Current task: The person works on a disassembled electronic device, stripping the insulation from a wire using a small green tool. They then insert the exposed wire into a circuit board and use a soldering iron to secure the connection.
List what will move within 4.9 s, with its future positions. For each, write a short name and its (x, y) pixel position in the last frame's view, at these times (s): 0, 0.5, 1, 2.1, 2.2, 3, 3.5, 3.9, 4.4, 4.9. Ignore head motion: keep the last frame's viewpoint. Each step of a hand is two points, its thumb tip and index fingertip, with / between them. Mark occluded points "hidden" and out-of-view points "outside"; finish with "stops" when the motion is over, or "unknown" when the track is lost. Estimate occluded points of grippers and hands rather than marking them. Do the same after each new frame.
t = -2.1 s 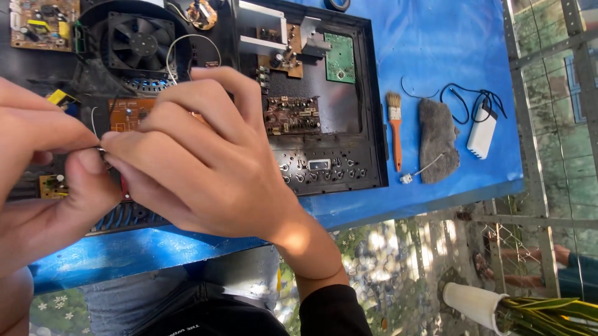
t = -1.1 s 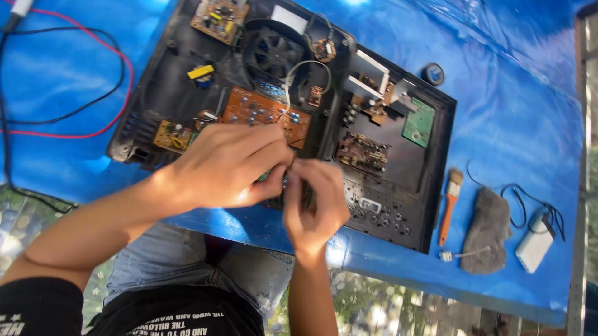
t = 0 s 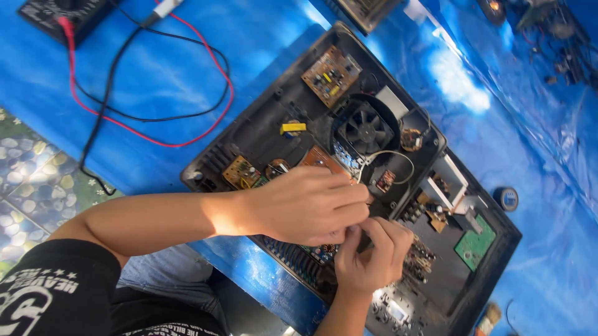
green-handled screwdriver: hidden hidden hidden hidden hidden (314, 302) outside (417, 271) (357, 281) (373, 283)
short thin black wire: hidden (351, 238) hidden hidden (362, 213) (370, 249) (363, 249) (386, 278) (350, 237) (387, 239)
left hand: (351, 211)/(343, 215) (348, 215)/(347, 216) (346, 219)/(359, 217) (348, 212)/(350, 209) (342, 202)/(336, 208) (357, 230)/(351, 232) (358, 228)/(356, 229) (340, 213)/(334, 224) (346, 224)/(332, 232) (323, 204)/(355, 182)
right hand: (357, 220)/(362, 218) (359, 220)/(364, 219) (357, 220)/(359, 223) (356, 215)/(356, 219) (363, 218)/(369, 217) (314, 316)/(322, 304) (411, 313)/(416, 293) (446, 253)/(394, 220) (351, 242)/(356, 236) (387, 250)/(390, 242)

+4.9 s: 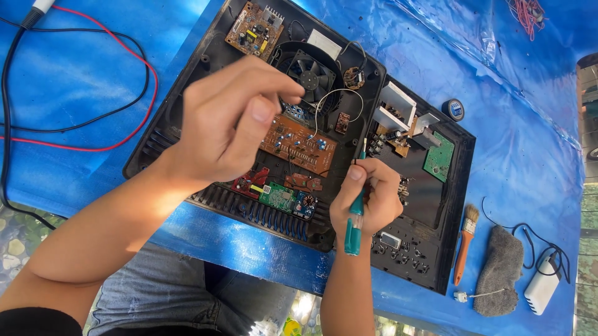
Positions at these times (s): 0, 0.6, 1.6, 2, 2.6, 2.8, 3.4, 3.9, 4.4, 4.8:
green-handled screwdriver: (356, 207) (340, 218) (335, 230) (337, 232) outside outside (376, 316) (366, 302) (357, 311) (357, 310)
short thin black wire: (356, 161) (309, 118) (294, 98) (294, 99) (291, 184) (290, 204) (289, 249) (304, 259) (299, 252) (297, 252)
left hand: (265, 105)/(297, 93) (339, 176)/(354, 162) (321, 152)/(334, 149) (321, 160)/(330, 152) (333, 300)/(339, 299) (313, 296)/(302, 301) (302, 272)/(317, 269) (296, 282)/(311, 279) (295, 285)/(307, 276) (296, 283)/(307, 273)
right hand: (358, 170)/(360, 165) (342, 179)/(348, 177) (324, 192)/(328, 187) (328, 189)/(333, 182) (486, 335)/(469, 301) (422, 330)/(393, 290) (381, 286)/(348, 270) (351, 262)/(328, 271) (345, 263)/(325, 277) (341, 260)/(327, 283)

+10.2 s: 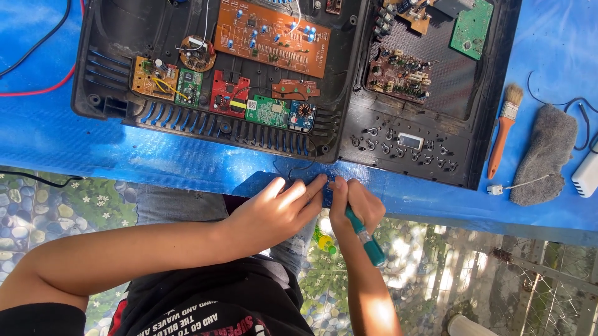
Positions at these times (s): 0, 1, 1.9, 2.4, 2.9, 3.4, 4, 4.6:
green-handled screwdriver: (359, 227) (375, 209) (369, 221) (368, 224) (367, 222) (367, 226) (369, 222) (372, 221)
right hand: (344, 173)/(339, 205) (348, 166)/(333, 187) (352, 170)/(335, 189) (350, 173)/(336, 194) (347, 172)/(332, 190) (346, 181)/(332, 186) (345, 179)/(332, 190) (347, 179)/(331, 184)

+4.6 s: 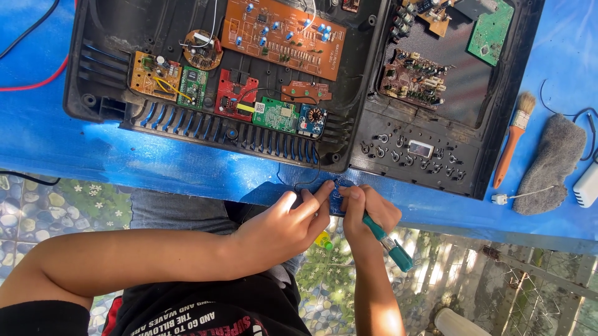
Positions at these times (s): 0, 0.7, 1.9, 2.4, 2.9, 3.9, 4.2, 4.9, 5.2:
green-handled screwdriver: (381, 234) (381, 234) (365, 237) (369, 235) (369, 234) (379, 233) (372, 236) (363, 240) (355, 239)
short thin black wire: (306, 182) (306, 182) (281, 175) (279, 173) (280, 173) (297, 183) stops
right hand: (358, 190)/(339, 192) (356, 190)/(340, 194) (346, 188)/(343, 212) (352, 190)/(339, 198) (349, 189)/(341, 204) (358, 184)/(339, 198) (359, 186)/(343, 201) (346, 183)/(345, 215) (341, 183)/(344, 215)

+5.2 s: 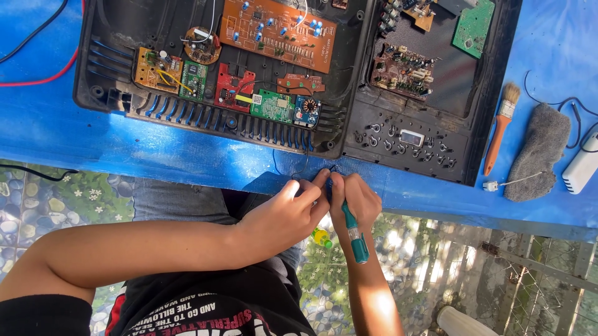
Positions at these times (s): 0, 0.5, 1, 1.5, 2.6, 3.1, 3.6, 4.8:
green-handled screwdriver: (351, 224) (369, 215) (363, 218) (357, 221) outside hidden (541, 82) outside
short thin black wire: (292, 175) (286, 163) (293, 157) (275, 169) (503, 13) hidden hidden (434, 4)
left hand: (314, 208)/(324, 195) (310, 193)/(326, 180) (313, 183)/(312, 188) (320, 196)/(311, 199) (392, 44)/(383, 65) unknown
right hand: (336, 171)/(341, 202) (352, 167)/(337, 186) (348, 169)/(340, 191) (347, 167)/(337, 192) outside/(550, 20) unknown

